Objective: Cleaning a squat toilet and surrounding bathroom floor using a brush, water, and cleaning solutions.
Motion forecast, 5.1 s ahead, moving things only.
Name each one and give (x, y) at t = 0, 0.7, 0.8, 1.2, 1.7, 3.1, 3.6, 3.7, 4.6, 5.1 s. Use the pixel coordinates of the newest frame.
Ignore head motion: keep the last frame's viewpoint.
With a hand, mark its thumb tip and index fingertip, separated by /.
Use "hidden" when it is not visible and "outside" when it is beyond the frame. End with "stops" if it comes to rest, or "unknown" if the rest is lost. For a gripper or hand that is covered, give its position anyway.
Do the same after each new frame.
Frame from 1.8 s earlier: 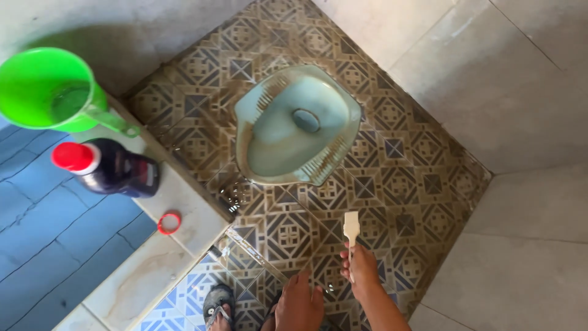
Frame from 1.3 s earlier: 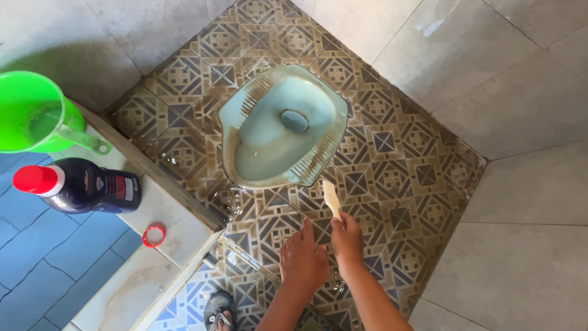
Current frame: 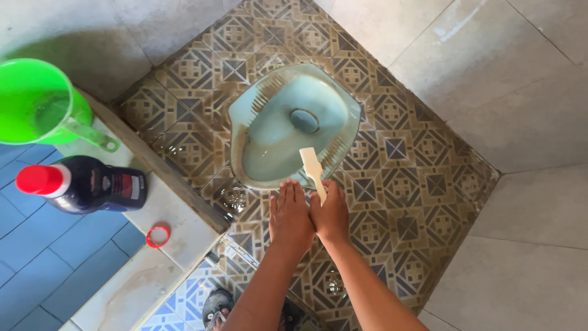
cream-colored flat brush: (314, 172) (349, 183) (349, 182) (353, 184) (362, 185) (256, 174) (238, 184) (242, 186) (395, 243) (419, 221)
left hand: (308, 214)/(294, 182) (337, 219)/(328, 189) (338, 220)/(330, 190) (339, 222)/(332, 191) (347, 220)/(342, 192) (257, 209)/(259, 199) (229, 214)/(229, 212) (232, 215)/(234, 215) (384, 265)/(373, 258) (404, 270)/(385, 261)
right hand: (315, 193)/(324, 184) (346, 204)/(355, 197) (348, 205)/(356, 197) (351, 205)/(360, 194) (359, 206)/(369, 196) (261, 205)/(257, 198) (234, 211)/(231, 213) (238, 211)/(233, 216) (390, 262)/(393, 258) (415, 234)/(415, 231)

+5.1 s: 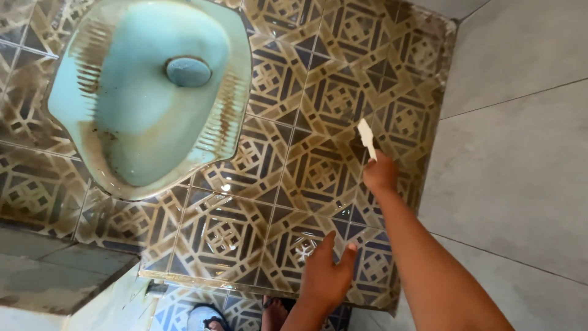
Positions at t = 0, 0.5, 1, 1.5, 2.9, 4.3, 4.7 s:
cream-colored flat brush: (368, 140) (362, 133) (290, 137) (140, 157) outside outside outside
left hand: (351, 242)/(329, 231) (339, 237)/(316, 226) (289, 225)/(276, 210) (107, 224)/(138, 204) outside outside outside
right hand: (369, 159)/(367, 154) (361, 147)/(360, 145) (302, 159)/(301, 155) (162, 187)/(156, 185) outside unknown

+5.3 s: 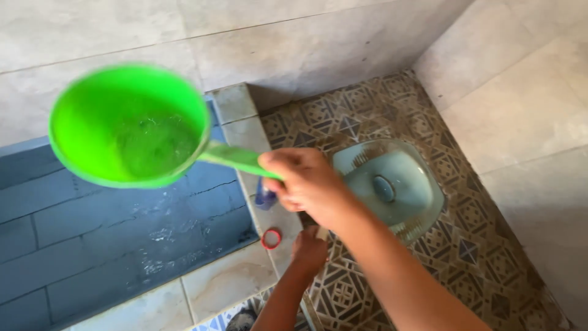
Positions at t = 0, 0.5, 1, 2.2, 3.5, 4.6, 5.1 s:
cream-colored flat brush: (322, 233) (328, 187) (343, 189) (371, 216) hidden (294, 228) (294, 228)
green plastic water dipper: (136, 127) (382, 151) (396, 168) (435, 209) (177, 89) hidden (429, 241)
left hand: (321, 239)/(324, 231) (313, 205)/(317, 212) (329, 213)/(320, 205) (368, 241)/(358, 236) (265, 289)/(270, 255) (291, 316)/(290, 297) (411, 219)/(410, 212)
right hand: (266, 165)/(263, 178) (444, 187)/(443, 186) (450, 205)/(453, 205) (468, 261)/(473, 266) (250, 208)/(243, 195) unknown

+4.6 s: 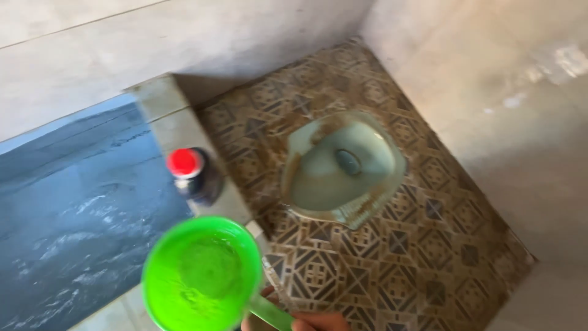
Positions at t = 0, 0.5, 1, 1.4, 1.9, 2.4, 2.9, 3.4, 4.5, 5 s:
green plastic water dipper: hidden (405, 217) (458, 315) (456, 260) (477, 266) (508, 246) (516, 315) (490, 249) (516, 292) (460, 258)
left hand: (276, 317)/(272, 299) (374, 198)/(373, 191) (471, 312)/(437, 268) (458, 284)/(431, 223) (477, 270)/(425, 235) (416, 263)/(382, 236) (392, 267)/(374, 251) (359, 275)/(372, 253) (363, 276)/(356, 289) (339, 293)/(346, 280)

